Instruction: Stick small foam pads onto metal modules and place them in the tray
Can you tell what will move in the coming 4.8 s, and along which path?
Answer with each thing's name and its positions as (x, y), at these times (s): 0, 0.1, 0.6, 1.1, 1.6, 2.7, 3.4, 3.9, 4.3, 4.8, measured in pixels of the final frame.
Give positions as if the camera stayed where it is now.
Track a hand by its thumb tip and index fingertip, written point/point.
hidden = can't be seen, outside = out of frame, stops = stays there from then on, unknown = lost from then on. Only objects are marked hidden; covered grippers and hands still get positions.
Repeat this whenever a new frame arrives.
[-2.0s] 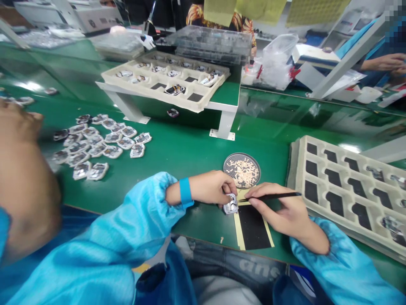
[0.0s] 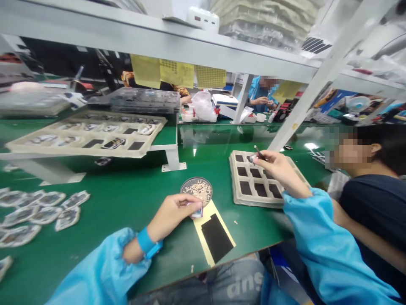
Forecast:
black tweezers: (259, 153) (241, 160) (211, 184) (209, 184) (208, 185) (208, 187) (205, 196) (207, 194) (205, 185) (214, 179)
white square casing: (197, 211) (194, 206) (190, 193) (194, 194) (193, 196) (193, 200) (192, 201) (193, 200) (148, 162) (129, 163)
small metal circuit module: (252, 158) (234, 168) (195, 191) (193, 188) (190, 190) (192, 193) hidden hidden hidden hidden
left hand: (204, 203)/(201, 203) (199, 195)/(199, 199) (185, 189)/(190, 182) (192, 196)/(193, 182) (194, 197)/(193, 183) (194, 197)/(194, 194) (193, 202)/(197, 196) (192, 200)/(196, 195) (147, 160)/(147, 159) (215, 160)/(221, 155)
right hand: (253, 158)/(252, 156) (233, 167)/(234, 165) (200, 191)/(203, 194) (197, 192)/(201, 198) (197, 192)/(201, 198) (194, 196)/(196, 197) (201, 200)/(195, 195) (198, 198)/(197, 196) (204, 187)/(201, 188) (209, 184)/(220, 196)

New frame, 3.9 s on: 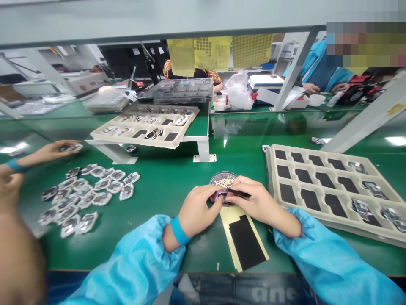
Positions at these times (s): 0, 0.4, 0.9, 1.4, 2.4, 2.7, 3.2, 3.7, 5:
black tweezers: (238, 193) (235, 181) (248, 178) (245, 196) (259, 188) (258, 191) (257, 191) (257, 187) hidden
white square casing: (221, 195) (186, 151) (151, 150) stops
white square casing: hidden (267, 147) (267, 147) (240, 143) (224, 197) (224, 196) (225, 196) (222, 193) (229, 203)
left hand: (221, 196)/(226, 191) (180, 149)/(180, 149) (248, 154)/(255, 148) (240, 150)/(239, 140) (231, 193)/(226, 189) (230, 192)/(226, 188) (229, 192)/(226, 188) (228, 187)/(225, 186) (235, 197)/(229, 191)
right hand: (228, 197)/(227, 193) (235, 184)/(231, 184) (242, 184)/(253, 198) (238, 200)/(237, 201) (247, 195)/(247, 191) (244, 198)/(244, 192) (243, 197)/(242, 192) (245, 195)/(246, 190) unknown

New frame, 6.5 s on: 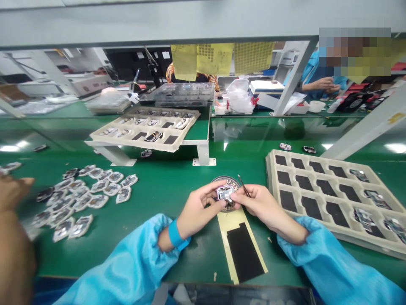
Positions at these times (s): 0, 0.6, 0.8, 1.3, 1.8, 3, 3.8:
black tweezers: (244, 187) (243, 186) (242, 188) (240, 191) (237, 193) (235, 188) (248, 181)
white square casing: (225, 195) (223, 196) (224, 196) (224, 199) (223, 198) (193, 171) (161, 152)
left hand: (228, 203)/(226, 183) (226, 201)/(228, 184) (228, 201)/(228, 185) (229, 199)/(228, 195) (226, 198)/(225, 194) (194, 171)/(192, 167) (261, 151)/(262, 139)
right hand: (230, 194)/(235, 203) (230, 194)/(235, 202) (229, 198)/(231, 191) (226, 201)/(229, 200) (225, 200)/(227, 197) (234, 190)/(231, 190) (241, 187)/(251, 199)

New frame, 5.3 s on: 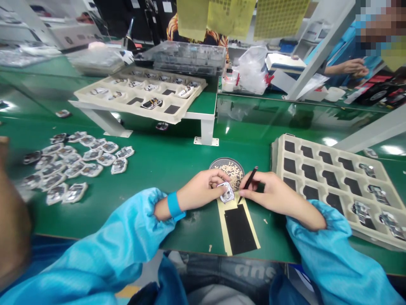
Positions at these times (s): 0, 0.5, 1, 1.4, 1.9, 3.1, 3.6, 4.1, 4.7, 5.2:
black tweezers: (249, 182) (264, 175) (261, 178) (259, 183) (263, 181) outside (395, 150) (250, 173) (246, 171) (244, 172)
white square casing: (226, 192) (226, 192) (227, 192) (226, 191) (227, 190) (239, 191) (237, 198) (224, 178) (224, 172) (226, 173)
small metal circuit module: (368, 170) (368, 170) (368, 170) (368, 170) (368, 170) (368, 170) (379, 152) (225, 172) stops
left hand: (229, 190)/(230, 182) (227, 189)/(232, 184) (227, 189)/(232, 184) (226, 190)/(232, 183) (225, 187)/(233, 181) (242, 188)/(232, 182) (237, 184)/(232, 184) (222, 172)/(226, 164) (226, 180)/(225, 161) (227, 178)/(228, 164)
right hand: (239, 193)/(241, 190) (246, 184)/(248, 181) (243, 186)/(244, 182) (243, 187)/(243, 183) (248, 190)/(248, 185) (382, 156)/(382, 161) (373, 161)/(380, 159) (235, 174)/(233, 174) (231, 173)/(235, 183) (231, 175)/(233, 176)

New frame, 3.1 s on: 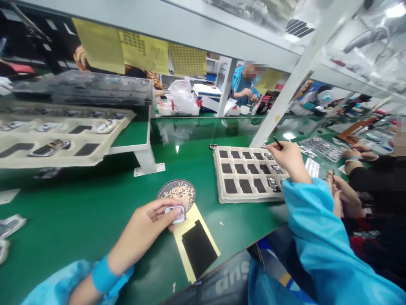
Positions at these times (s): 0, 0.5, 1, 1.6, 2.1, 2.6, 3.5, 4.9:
black tweezers: (278, 143) (272, 143) (189, 191) (189, 189) (188, 191) (187, 195) (184, 202) (180, 192)
white square casing: (176, 213) (174, 225) (149, 211) (146, 203) (147, 204) (155, 204) (150, 208) (95, 168)
small metal circuit module: (268, 156) (267, 145) (166, 199) (169, 197) (170, 198) (172, 201) hidden hidden
yellow sheet of black foam pads: (197, 243) (197, 243) (197, 243) (197, 243) (197, 243) (197, 243) (197, 243) (182, 245)
left hand: (185, 208)/(181, 204) (180, 206)/(181, 207) (164, 200)/(170, 189) (171, 206)/(169, 186) (172, 204)/(172, 189) (174, 203)/(175, 197) (170, 208)/(175, 201) (172, 232)/(148, 239)
right hand: (267, 148)/(269, 150) (267, 151)/(269, 149) (173, 198)/(176, 198) (173, 198)/(184, 204) (173, 200)/(181, 198) (169, 208)/(179, 204) (180, 205)/(175, 203) (175, 212)/(172, 185)

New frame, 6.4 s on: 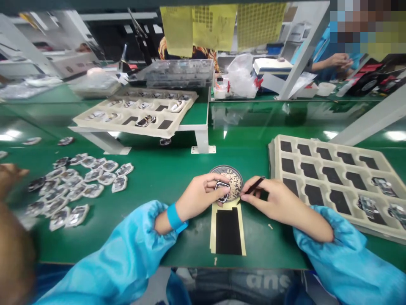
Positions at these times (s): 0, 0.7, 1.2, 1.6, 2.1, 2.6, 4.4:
black tweezers: (252, 187) (260, 187) (258, 189) (258, 191) (268, 191) (261, 179) (399, 194)
right hand: (243, 197)/(242, 193) (249, 194)/(249, 188) (245, 195)/(243, 189) (244, 199)/(243, 190) (248, 198)/(249, 191) (244, 185)/(248, 180) (324, 195)/(324, 184)

